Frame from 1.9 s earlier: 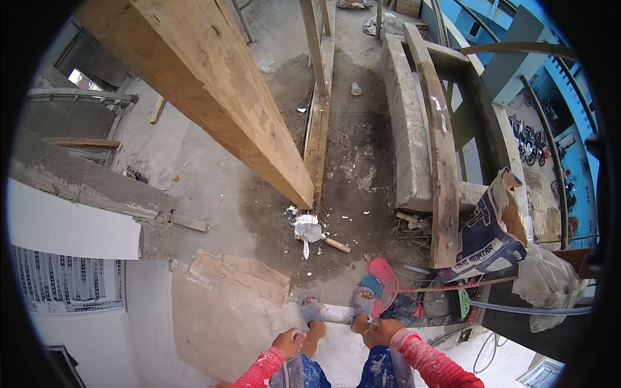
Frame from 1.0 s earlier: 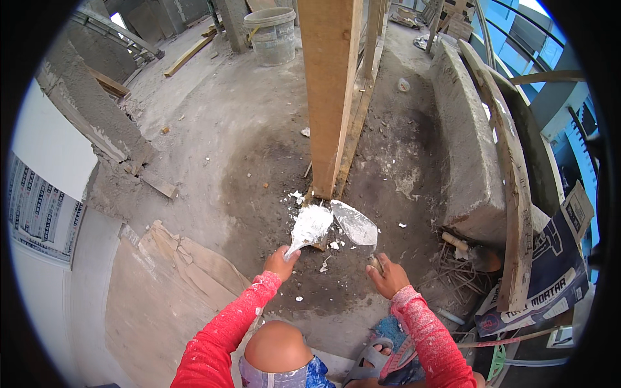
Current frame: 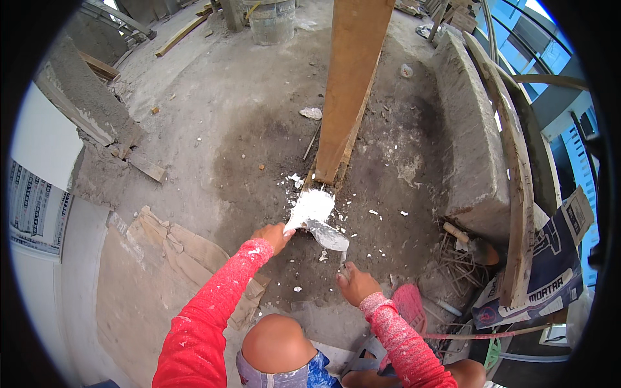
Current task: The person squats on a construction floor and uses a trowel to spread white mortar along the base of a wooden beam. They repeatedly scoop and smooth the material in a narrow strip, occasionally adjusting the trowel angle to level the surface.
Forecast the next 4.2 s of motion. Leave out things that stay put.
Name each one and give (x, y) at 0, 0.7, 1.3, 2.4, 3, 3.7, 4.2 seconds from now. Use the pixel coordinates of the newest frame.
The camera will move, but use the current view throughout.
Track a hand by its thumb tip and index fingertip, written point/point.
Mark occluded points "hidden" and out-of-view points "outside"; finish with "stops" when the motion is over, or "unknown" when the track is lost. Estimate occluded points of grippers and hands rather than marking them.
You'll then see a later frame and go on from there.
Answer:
metal trowel with wooden handle: (332, 239) (321, 238) (319, 232) (316, 229) (316, 232) (316, 231) (325, 244)
right hand: (342, 278)/(349, 267) (340, 276)/(350, 266) (324, 277)/(330, 273) (330, 270)/(339, 263) (337, 266)/(344, 264) (332, 272)/(343, 266) (344, 277)/(354, 270)

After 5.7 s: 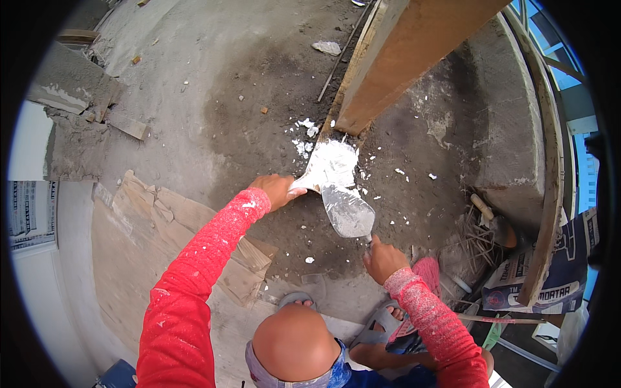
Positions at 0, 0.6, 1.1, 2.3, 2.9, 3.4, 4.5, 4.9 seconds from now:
metal trowel with wooden handle: (351, 216) (351, 208) (362, 214) (319, 177) (332, 168) (366, 212) (353, 219) (350, 215)
left hand: (304, 191)/(285, 189) (304, 187)/(286, 187) (306, 189)/(287, 190) (317, 182)/(303, 179) (311, 192)/(296, 189) (297, 171)/(286, 183) stops
right hand: (368, 254)/(376, 249) (368, 249)/(376, 243) (373, 257)/(384, 246) (340, 216)/(356, 210) (342, 211)/(357, 202) (389, 246)/(397, 234) (371, 259)/(380, 248) (365, 259)/(375, 248)

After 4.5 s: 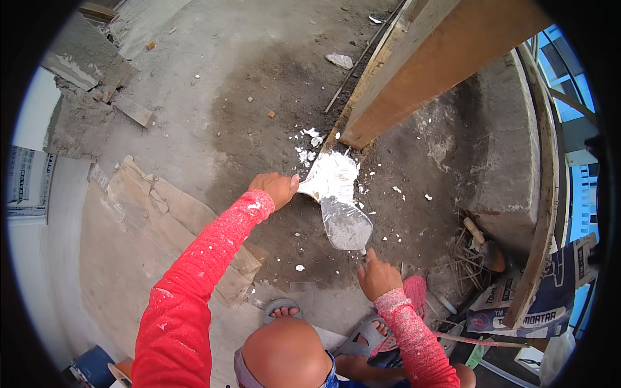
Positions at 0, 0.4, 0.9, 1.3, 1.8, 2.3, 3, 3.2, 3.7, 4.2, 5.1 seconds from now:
metal trowel with wooden handle: (347, 228) (344, 224) (345, 219) (341, 213) (347, 219) (346, 214) (340, 198) (336, 193) (345, 199) (341, 198) (336, 192)
wide paintbrush caked in white: (328, 178) (328, 173) (328, 171) (328, 170) (330, 171) (330, 168) (328, 164) (331, 160) (330, 168) (330, 164) (332, 163)
left hand: (297, 177)/(283, 191) (297, 176)/(283, 190) (298, 173)/(283, 189) (297, 175)/(283, 189) (298, 174)/(286, 189) (298, 171)/(286, 185) (299, 171)/(287, 185) (300, 173)/(289, 188) (301, 185)/(290, 195) (307, 192)/(294, 194) (308, 193)/(295, 193)
right hand: (361, 270)/(371, 260) (356, 269)/(365, 259) (351, 261)/(363, 251) (348, 254)/(358, 244) (352, 256)/(361, 247) (352, 250)/(361, 244) (349, 244)/(358, 234) (350, 243)/(358, 234) (342, 245)/(350, 241) (351, 242)/(362, 236) (344, 235)/(355, 228)

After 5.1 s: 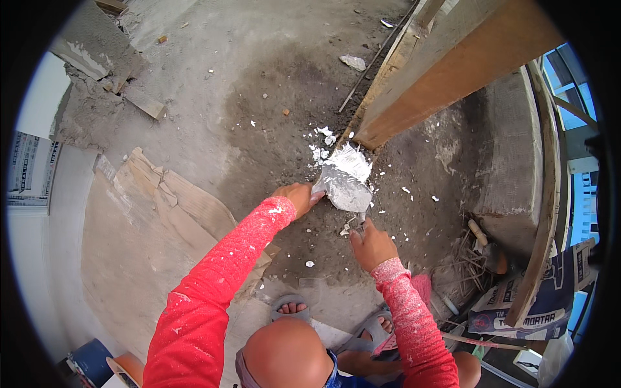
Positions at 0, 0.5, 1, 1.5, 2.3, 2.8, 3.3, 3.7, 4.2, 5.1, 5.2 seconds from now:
metal trowel with wooden handle: (348, 193) (342, 196) (367, 213) (341, 207) (334, 205) (317, 211) (323, 208) (373, 208) (349, 202) (335, 194) (316, 206)
left hand: (320, 193)/(306, 193) (321, 195)/(307, 194) (331, 205)/(324, 215) (325, 208)/(330, 218) (328, 211)/(331, 217) (328, 209)/(332, 215) (332, 208)/(332, 214) (326, 208)/(329, 216) (319, 209)/(320, 219) (317, 210)/(313, 221) (319, 208)/(314, 219)
right hand: (355, 235)/(366, 229) (347, 229)/(359, 224) (362, 254)/(375, 252) (348, 243)/(361, 241) (344, 243)/(356, 239) (342, 244)/(355, 240) (347, 238)/(358, 231) (365, 246)/(377, 245) (354, 242)/(367, 242) (340, 234)/(353, 236) (336, 235)/(350, 236)

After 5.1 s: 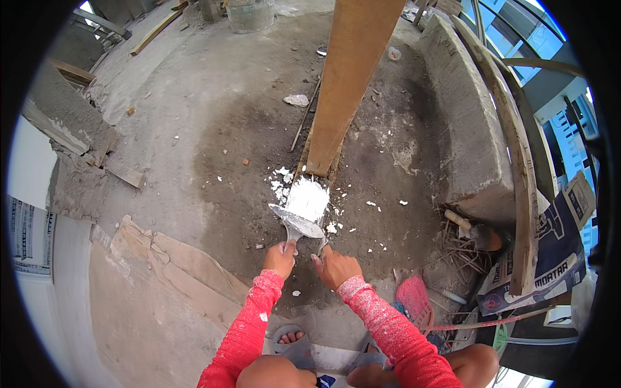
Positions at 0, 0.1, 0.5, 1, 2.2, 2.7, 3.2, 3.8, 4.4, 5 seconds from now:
metal trowel with wooden handle: (302, 225) (288, 240) (300, 226) (300, 229) (294, 230) (300, 228) (303, 227) (293, 238) (364, 215) (322, 214)
left hand: (291, 243)/(292, 254) (292, 241)/(292, 252) (293, 244)/(294, 255) (293, 242)/(291, 247) (295, 242)/(295, 255) (297, 245)/(298, 249) (296, 239)/(298, 250) (299, 242)/(297, 252) (294, 241)/(294, 250) (294, 240)/(289, 229)
right hand: (315, 260)/(329, 259) (311, 261)/(326, 259) (314, 259)/(329, 257) (313, 259)/(328, 257) (313, 261)/(326, 257) (313, 260)/(326, 258) (312, 256)/(324, 254) (315, 262)/(326, 259) (354, 255)/(366, 253) (329, 260)/(341, 256)

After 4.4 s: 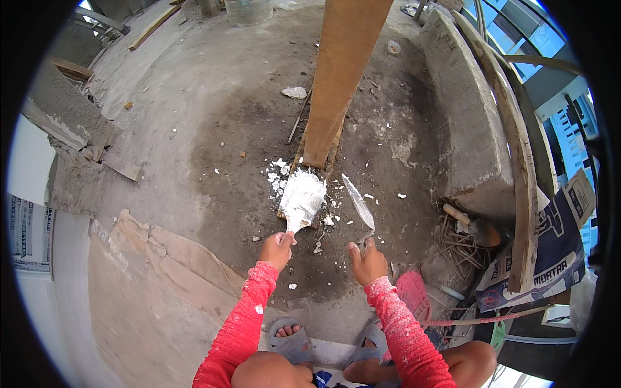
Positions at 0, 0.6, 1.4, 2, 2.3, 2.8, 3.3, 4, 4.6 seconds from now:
metal trowel with wooden handle: (361, 208) (319, 207) (310, 207) (312, 210) (317, 204) (312, 208) (308, 210) (305, 191) (304, 205)
left hand: (291, 233)/(291, 242) (290, 232)/(285, 221) stops
right hand: (351, 248)/(363, 246) (325, 253)/(338, 249) (315, 251)/(328, 244) (317, 251)/(330, 247) (321, 251)/(333, 247) (318, 251)/(330, 245) (314, 245)/(326, 237) stops

